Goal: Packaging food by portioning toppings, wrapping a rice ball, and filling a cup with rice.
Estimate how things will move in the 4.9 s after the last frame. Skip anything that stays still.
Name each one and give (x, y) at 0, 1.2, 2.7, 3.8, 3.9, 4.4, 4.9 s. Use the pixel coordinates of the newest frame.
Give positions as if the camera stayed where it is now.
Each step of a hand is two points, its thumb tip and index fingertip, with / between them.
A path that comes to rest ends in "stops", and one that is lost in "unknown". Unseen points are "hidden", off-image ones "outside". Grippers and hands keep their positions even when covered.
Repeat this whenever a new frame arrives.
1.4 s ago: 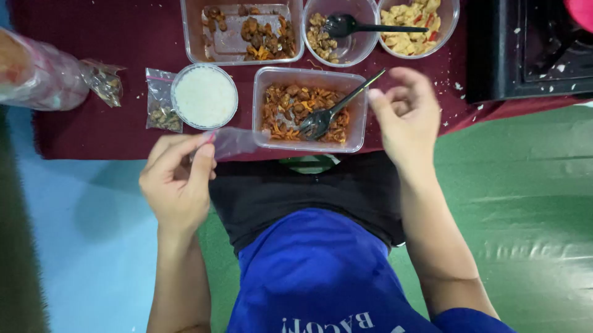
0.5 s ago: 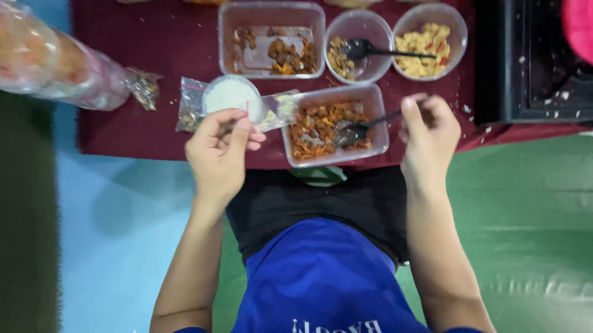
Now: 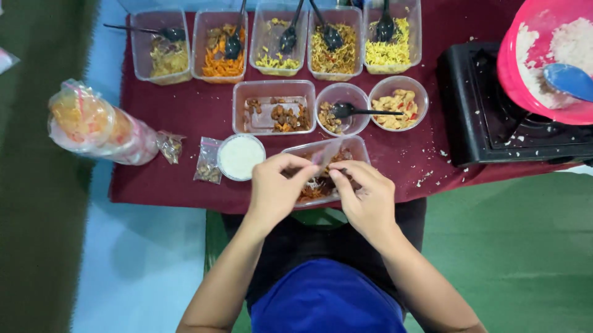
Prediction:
small clear zip bag for reddish topping: (327, 154) (318, 159) (329, 164) (326, 173) (328, 174) (324, 174) (320, 163)
left hand: (319, 168)/(314, 163) (327, 183)/(326, 180) (328, 180)/(328, 171) (328, 188)/(328, 188) (329, 185)/(329, 186) (318, 177)/(315, 183) (321, 181)/(309, 180)
right hand: (334, 170)/(330, 168) (321, 175)/(325, 167) (332, 171)/(333, 163) (332, 175)/(330, 178) (333, 174)/(332, 178) (327, 179)/(330, 180) (322, 182)/(328, 178)

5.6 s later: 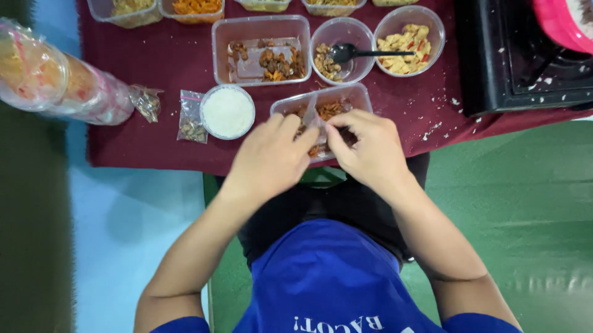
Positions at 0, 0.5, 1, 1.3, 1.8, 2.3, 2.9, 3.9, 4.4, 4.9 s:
small clear zip bag for reddish topping: (312, 116) (302, 114) (296, 114) (297, 134) (297, 132) (291, 129) (312, 118) (294, 126) stops
black plastic fork: hidden hidden (356, 114) (377, 106) (366, 111) (355, 119) (367, 111) (358, 121) (370, 120) (346, 117)
left hand: (307, 148)/(310, 138) (300, 124)/(298, 123) (294, 128)/(290, 124) (291, 143)/(290, 141) (290, 139)/(289, 139) (291, 139)/(289, 136) (314, 129)/(309, 130) (299, 138)/(294, 135) (298, 134)/(292, 131) (299, 133)/(294, 129)
right hand: (326, 127)/(324, 126) (315, 131)/(317, 125) (352, 112)/(346, 106) (386, 102)/(384, 92) (382, 109)/(377, 105) (374, 113)/(369, 107) (387, 109)/(382, 107) (360, 123)/(360, 124) (391, 109)/(382, 112) (359, 115)/(356, 108)

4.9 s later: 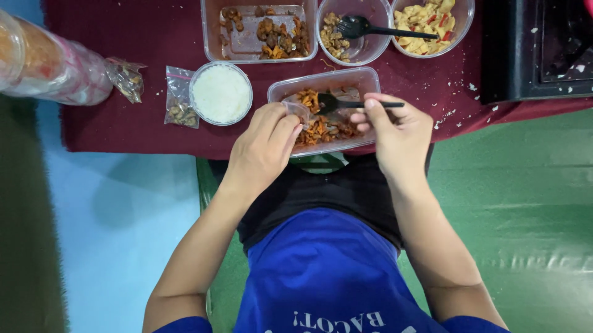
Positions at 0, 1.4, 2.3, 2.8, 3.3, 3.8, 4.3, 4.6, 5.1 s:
small clear zip bag for reddish topping: (296, 113) (298, 104) (283, 114) (308, 104) (321, 105) (295, 104) (292, 106) (310, 102) (316, 106)
black plastic fork: (355, 105) (394, 101) (354, 99) (406, 91) (392, 103) (377, 115) (369, 107) (408, 93) (376, 112)
left hand: (303, 124)/(296, 118) (303, 118)/(297, 113) (288, 125)/(284, 121) (310, 116)/(302, 115) (321, 115)/(314, 114) (298, 118)/(292, 114) (297, 120)/(292, 114) (310, 116)/(302, 115) (316, 116)/(311, 117)
right hand: (369, 102)/(366, 95) (409, 102)/(403, 99) (371, 91)/(365, 85) (433, 82)/(423, 78) (412, 104)/(402, 99) (395, 104)/(386, 101) (391, 100)/(383, 95) (440, 86)/(431, 82) (392, 118)/(387, 112)

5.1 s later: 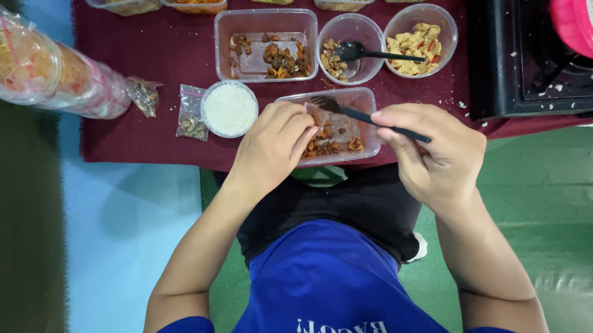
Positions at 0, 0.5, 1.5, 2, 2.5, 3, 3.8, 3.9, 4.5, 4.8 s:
small clear zip bag for reddish topping: (314, 117) (300, 118) (310, 115) (289, 109) (342, 105) (328, 159) (323, 172) (322, 174) (311, 187) (225, 160)
black plastic fork: (366, 118) (358, 125) (359, 121) (371, 124) (351, 111) stops
left hand: (314, 126)/(310, 127) (301, 130)/(299, 125) (312, 127)/(307, 123) (296, 105)/(293, 107) (343, 101)/(344, 97) (328, 164)/(329, 158) (313, 174)/(313, 171) (311, 178)/(312, 176) (302, 187)/(301, 185) (210, 139)/(218, 140)
right hand: (381, 125)/(377, 120) (375, 120)/(369, 118) (372, 132)/(367, 123) (386, 115)/(387, 110) (333, 119)/(348, 77) (339, 159)/(337, 160) (323, 172)/(327, 173) (325, 172)/(326, 177) (308, 186)/(314, 185) (316, 169)/(319, 164)

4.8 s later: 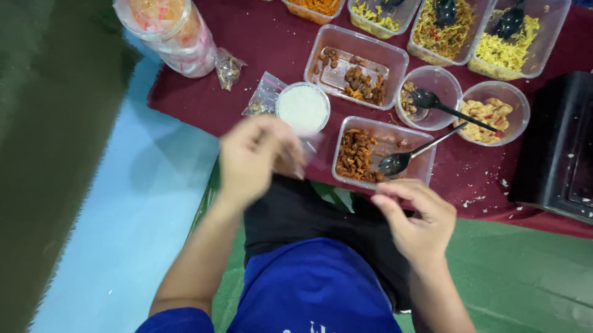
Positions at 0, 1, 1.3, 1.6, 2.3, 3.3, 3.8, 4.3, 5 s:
small clear zip bag for reddish topping: (296, 155) (243, 94) (243, 94) (243, 94) (243, 94) (243, 94) (243, 94) (251, 90) (248, 101)
black plastic fork: (415, 153) (415, 153) (415, 153) (415, 153) (436, 168) (285, 23) (293, 27) stops
rectangular clear container of reddish fried topping: (384, 155) (384, 155) (384, 155) (384, 155) (398, 175) (253, 25) stops
crumpled small bag of brown topping: (228, 68) (230, 44) (233, 38) (233, 38) (233, 38) hidden hidden hidden hidden
tall stack of plastic-wrapped food cups: (169, 30) (169, 30) (169, 30) (165, 20) (154, 34) (158, 32) stops
left hand: (293, 132)/(298, 135) (228, 60)/(235, 46) (236, 56)/(232, 61) (203, 64)/(126, 39) (200, 71)/(129, 58) (184, 72)/(135, 59) (227, 104)/(207, 90) (263, 96)/(252, 71) (246, 97)/(242, 94)
right hand: (373, 194)/(378, 190) (437, 196)/(440, 193) (454, 197)/(457, 191) (431, 191)/(437, 180) (441, 199)/(441, 195) (291, 45)/(289, 57) (299, 141)/(347, 89) (278, 138)/(332, 87) (306, 160)/(351, 116)

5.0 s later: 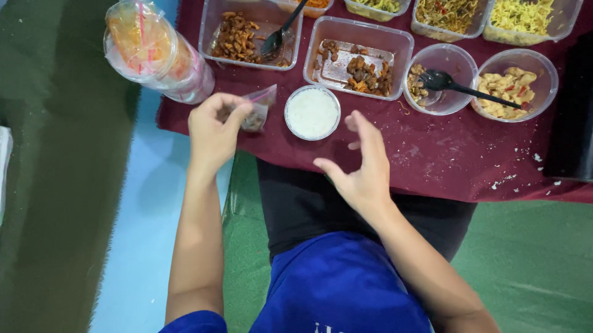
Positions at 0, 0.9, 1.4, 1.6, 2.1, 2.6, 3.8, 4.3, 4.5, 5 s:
small clear zip bag for reddish topping: (250, 109) (315, 151) (348, 162) (376, 156) (385, 117) (389, 45) outside outside outside outside
small round cup of white rice: (312, 113) (312, 113) (312, 113) (312, 116) (311, 115) (274, 133) outside outside outside outside
small zip bag of pale brown topping: (258, 109) (329, 145) (368, 160) (398, 156) (413, 110) (424, 9) outside outside outside outside
left hand: (247, 106)/(244, 103) (299, 125)/(294, 123) (315, 133)/(282, 105) (332, 153)/(278, 98) (331, 135)/(283, 82) (307, 151)/(223, 98) outside outside outside outside
right hand: (316, 162)/(357, 112) (335, 161)/(330, 152) (350, 170)/(351, 157) (378, 167)/(378, 153) (390, 124)/(391, 112) (397, 48)/(396, 30) outside outside outside outside

